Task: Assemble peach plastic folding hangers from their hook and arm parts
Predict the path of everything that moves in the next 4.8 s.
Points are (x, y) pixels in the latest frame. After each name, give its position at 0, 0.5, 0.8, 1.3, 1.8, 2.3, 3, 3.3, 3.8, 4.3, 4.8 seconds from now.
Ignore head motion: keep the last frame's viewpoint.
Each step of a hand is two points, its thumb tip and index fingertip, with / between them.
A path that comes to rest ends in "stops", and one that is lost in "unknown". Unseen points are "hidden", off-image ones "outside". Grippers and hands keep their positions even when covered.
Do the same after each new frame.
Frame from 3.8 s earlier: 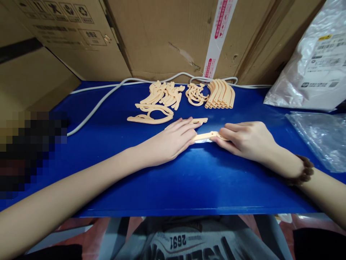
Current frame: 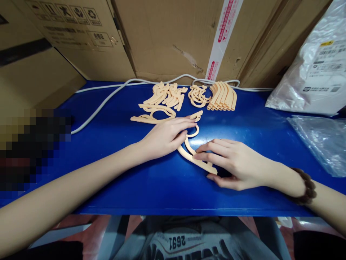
peach folding hanger: (188, 148) (187, 146) (189, 143) (193, 139) (198, 138) (198, 141) (196, 133) (196, 133) (196, 134) (194, 126) (153, 108)
left hand: (186, 131)/(199, 126) (183, 130)/(197, 126) (182, 130)/(199, 127) (186, 128)/(199, 125) (186, 134)/(201, 124) (197, 155)/(202, 121) (199, 152)/(203, 116) (198, 153)/(202, 116) (195, 147)/(203, 118) (190, 138)/(199, 108) (152, 119)/(153, 95)
right hand: (210, 175)/(195, 160) (210, 163)/(195, 157) (213, 157)/(198, 152) (214, 145)/(203, 138) (212, 143)/(208, 130) (211, 156)/(199, 132) (217, 132)/(222, 140) (218, 132)/(220, 139) (217, 132)/(223, 140) (222, 125)/(222, 137) (215, 141)/(210, 134)

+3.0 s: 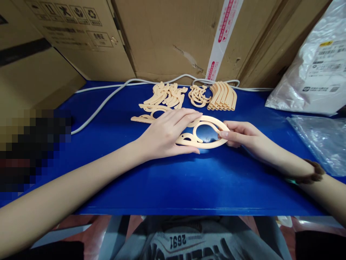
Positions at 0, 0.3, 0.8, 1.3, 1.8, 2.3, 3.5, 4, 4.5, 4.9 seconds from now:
peach folding hanger: (197, 133) (197, 133) (197, 133) (195, 126) (153, 108) (155, 112) stops
left hand: (199, 152)/(203, 116) (198, 153)/(202, 116) (195, 147)/(203, 118) (190, 138)/(200, 108) (152, 119)/(154, 95) (154, 123)/(156, 100) (154, 124)/(156, 100) (153, 123)/(156, 101) (157, 117)/(157, 94) (192, 136)/(198, 121)
right hand: (218, 132)/(222, 140) (218, 132)/(220, 139) (217, 132)/(223, 140) (222, 125)/(222, 137) (216, 141)/(211, 133) (216, 141)/(211, 134) (216, 141)/(211, 134) (216, 141)/(210, 134) (216, 140)/(210, 134) (215, 141)/(209, 132)

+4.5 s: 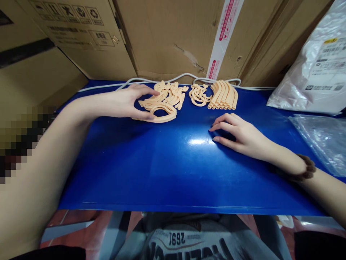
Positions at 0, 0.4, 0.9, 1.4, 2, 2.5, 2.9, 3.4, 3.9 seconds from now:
peach curved hanger arm: (236, 95) (236, 95) (236, 95) (236, 95) (237, 96) (248, 105) (192, 142) stops
left hand: (157, 115)/(158, 92) (192, 135)/(198, 119) (194, 141)/(198, 125) (193, 141)/(198, 125) (194, 141)/(198, 125) (194, 141)/(198, 125) (190, 138)/(202, 128) (182, 136)/(200, 128) (178, 134)/(201, 127)
right hand: (216, 139)/(211, 133) (215, 140)/(209, 131) (214, 139)/(208, 129) (231, 104)/(228, 96) (241, 106)/(238, 102) (233, 123)/(233, 126) (203, 180)/(184, 157) (204, 158)/(188, 153) (199, 86)/(195, 88)

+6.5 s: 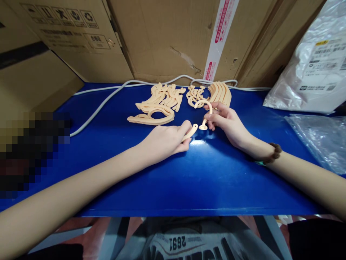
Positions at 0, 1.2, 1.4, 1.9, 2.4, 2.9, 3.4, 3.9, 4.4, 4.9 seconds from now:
peach curved hanger arm: (183, 138) (191, 133) (192, 133) (192, 131) (193, 131) (193, 132) (193, 134) stops
left hand: (186, 139)/(184, 133) (190, 136)/(187, 136) (191, 135)/(186, 137) (190, 133)/(186, 136) (191, 135)/(188, 136) (193, 136)/(188, 135) (191, 135)/(186, 133) (194, 137)/(188, 138) (191, 138)/(186, 140) (189, 138)/(185, 139)
right hand: (204, 116)/(205, 108) (204, 119)/(199, 104) (203, 122)/(199, 112) (207, 114)/(208, 110) (207, 116)/(209, 112) (205, 119)/(208, 114) (205, 119)/(208, 114) (206, 119)/(204, 105) stops

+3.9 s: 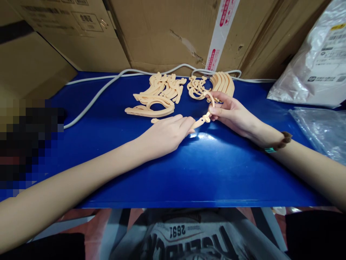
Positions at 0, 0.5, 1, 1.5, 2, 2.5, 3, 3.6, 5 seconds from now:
peach curved hanger arm: (195, 126) (195, 127) (193, 127) (192, 127) (191, 128) (191, 129) (190, 129) (184, 140) (183, 140)
peach hanger hook: (212, 104) (213, 105) (213, 105) (213, 106) (213, 106) (213, 106) (213, 106) (202, 104) (201, 106)
left hand: (195, 130)/(189, 131) (193, 131)/(187, 133) (191, 131)/(186, 132) (193, 129)/(184, 128) (191, 129)/(183, 130) (193, 129)/(183, 131) (191, 131)/(184, 130) (199, 133)/(200, 128) (199, 134)/(201, 130)
right hand: (209, 111)/(206, 96) (208, 113)/(207, 98) (208, 114)/(207, 99) (206, 114)/(208, 98) (204, 114)/(200, 96) (205, 114)/(199, 94) (202, 116)/(198, 94) (229, 81)/(235, 79) (214, 81)/(222, 83)

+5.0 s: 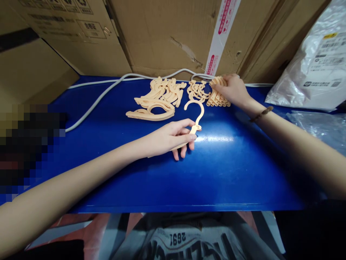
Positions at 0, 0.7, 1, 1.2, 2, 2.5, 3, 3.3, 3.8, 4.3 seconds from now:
peach curved hanger arm: (183, 144) (183, 144) (183, 144) (183, 144) (184, 144) (183, 144) (184, 146) (178, 142) (174, 144) (173, 145)
peach hanger hook: (201, 110) (201, 110) (201, 110) (201, 111) (201, 111) (201, 111) (203, 111) (198, 110) (186, 107) (194, 107)
peach curved hanger arm: (229, 100) (229, 100) (229, 100) (229, 100) (231, 92) (232, 91) (246, 85) (227, 120) (215, 132) (213, 136)
left hand: (199, 138)/(201, 133) (200, 138)/(200, 134) (199, 139)/(201, 134) (200, 138)/(201, 134) (199, 137)/(202, 134) (200, 138)/(201, 135) (199, 139)/(202, 136) (196, 124)/(200, 132) (197, 122)/(193, 131) (195, 123)/(200, 125)
right hand: (213, 86)/(221, 88) (214, 83)/(222, 87) (215, 84)/(221, 87) (215, 84)/(221, 88) (228, 83)/(233, 85) (232, 83)/(235, 83) (241, 84)/(237, 81) (216, 106)/(214, 114) (209, 136)/(204, 130) (208, 140)/(199, 134)

